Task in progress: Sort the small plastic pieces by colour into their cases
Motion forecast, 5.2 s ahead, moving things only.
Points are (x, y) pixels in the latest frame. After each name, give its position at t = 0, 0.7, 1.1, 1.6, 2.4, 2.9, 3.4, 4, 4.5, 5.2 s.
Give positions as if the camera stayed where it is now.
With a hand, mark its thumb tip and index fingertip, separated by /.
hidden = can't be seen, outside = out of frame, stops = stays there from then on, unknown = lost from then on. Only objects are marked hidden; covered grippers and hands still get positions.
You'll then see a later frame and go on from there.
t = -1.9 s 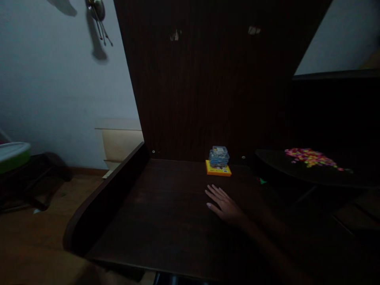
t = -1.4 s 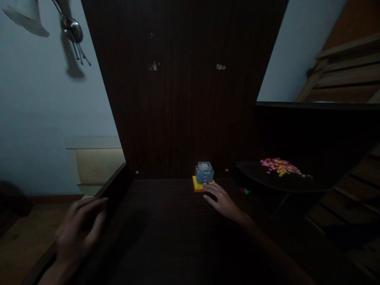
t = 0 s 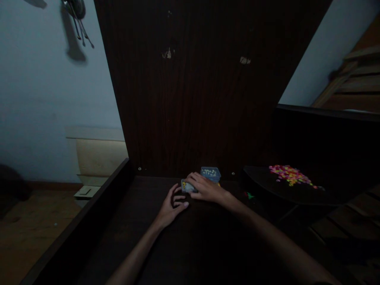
small clear plastic case: (189, 186) (152, 196) (149, 185) (135, 183) (142, 176) (141, 175) (141, 176) (135, 178) (124, 196) (125, 202)
bunch of yellow beads: (184, 185) (158, 187) (142, 188) (133, 190) hidden hidden hidden hidden hidden (152, 197)
right hand: (191, 193)/(184, 183) (157, 200)/(152, 192) (150, 175)/(148, 172) (146, 174)/(144, 176) (143, 189)/(137, 183) (141, 191)/(137, 185) (141, 190)/(138, 184) (138, 192)/(134, 188) (136, 194)/(131, 192) (171, 194)/(165, 187)

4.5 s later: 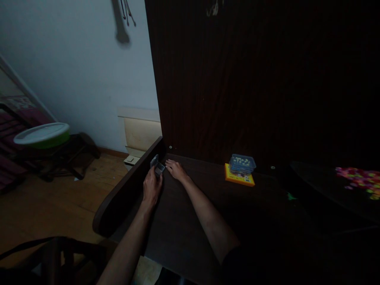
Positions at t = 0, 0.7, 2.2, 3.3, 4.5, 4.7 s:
clear hinged case for pale beads: (243, 162) (243, 162) (235, 163) (187, 179) (181, 168) (178, 167)
bunch of pale beads: (242, 162) (242, 162) (235, 163) (187, 179) (179, 171) (180, 174)
left hand: (161, 175)/(156, 167) (162, 175)/(155, 172) (185, 173)/(188, 169) (194, 186)/(192, 174) (179, 179)/(171, 156) (177, 176)/(172, 156)
right hand: (166, 167)/(162, 165) (197, 173)/(192, 166) (235, 170)/(231, 158) (193, 187)/(193, 178) (185, 149)/(186, 153) (183, 147)/(183, 153)

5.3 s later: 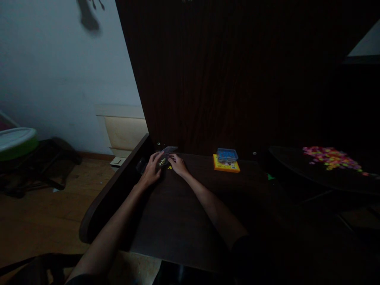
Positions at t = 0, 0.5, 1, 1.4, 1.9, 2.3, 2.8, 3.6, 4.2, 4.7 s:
clear hinged case for pale beads: (166, 156) (170, 158) (171, 159) (171, 158) (172, 157) (169, 154) (162, 151) (157, 154) (156, 157) (153, 160)
bunch of pale beads: (163, 162) (169, 163) (171, 165) (172, 166) (172, 166) (172, 166) (172, 166) hidden hidden hidden
left hand: (161, 168)/(164, 152) (164, 168)/(168, 155) (164, 169)/(170, 157) (164, 168)/(171, 155) (166, 168)/(171, 153) (164, 163)/(166, 154) (162, 164)/(164, 164) (159, 161)/(160, 162) (156, 163)/(159, 164) (154, 166)/(156, 167)
right hand: (169, 158)/(168, 156) (165, 166)/(168, 155) (167, 164)/(168, 158) (169, 161)/(168, 160) (173, 160)/(170, 161) (174, 156)/(172, 159) (173, 156)/(171, 158) (164, 169)/(162, 165) (167, 172)/(162, 167) (170, 180)/(163, 175)

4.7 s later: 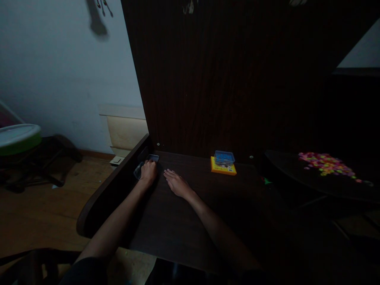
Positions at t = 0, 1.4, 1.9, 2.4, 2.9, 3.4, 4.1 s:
clear case of blue beads: (224, 157) (224, 157) (224, 157) (224, 157) (224, 156) (223, 157) (201, 167)
left hand: (153, 166)/(155, 167) (160, 161)/(157, 161) (150, 170)/(157, 162) (151, 170)/(158, 161) (178, 178)/(177, 167) (177, 176)/(180, 168) (192, 187)/(184, 165)
right hand: (167, 180)/(161, 175) (167, 180)/(163, 175) (167, 180)/(163, 175) (169, 180)/(167, 167) (218, 163)/(212, 156) (225, 162)/(222, 152) (203, 175)/(199, 163)

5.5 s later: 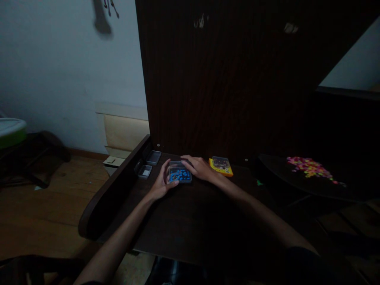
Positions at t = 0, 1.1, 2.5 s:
clear case of blue beads: (180, 173) (171, 161) (172, 163)
left hand: (179, 182)/(171, 160) (165, 173)/(169, 155) (166, 175)/(169, 158)
right hand: (183, 163)/(179, 159) (162, 169)/(170, 157) (165, 170)/(171, 158)

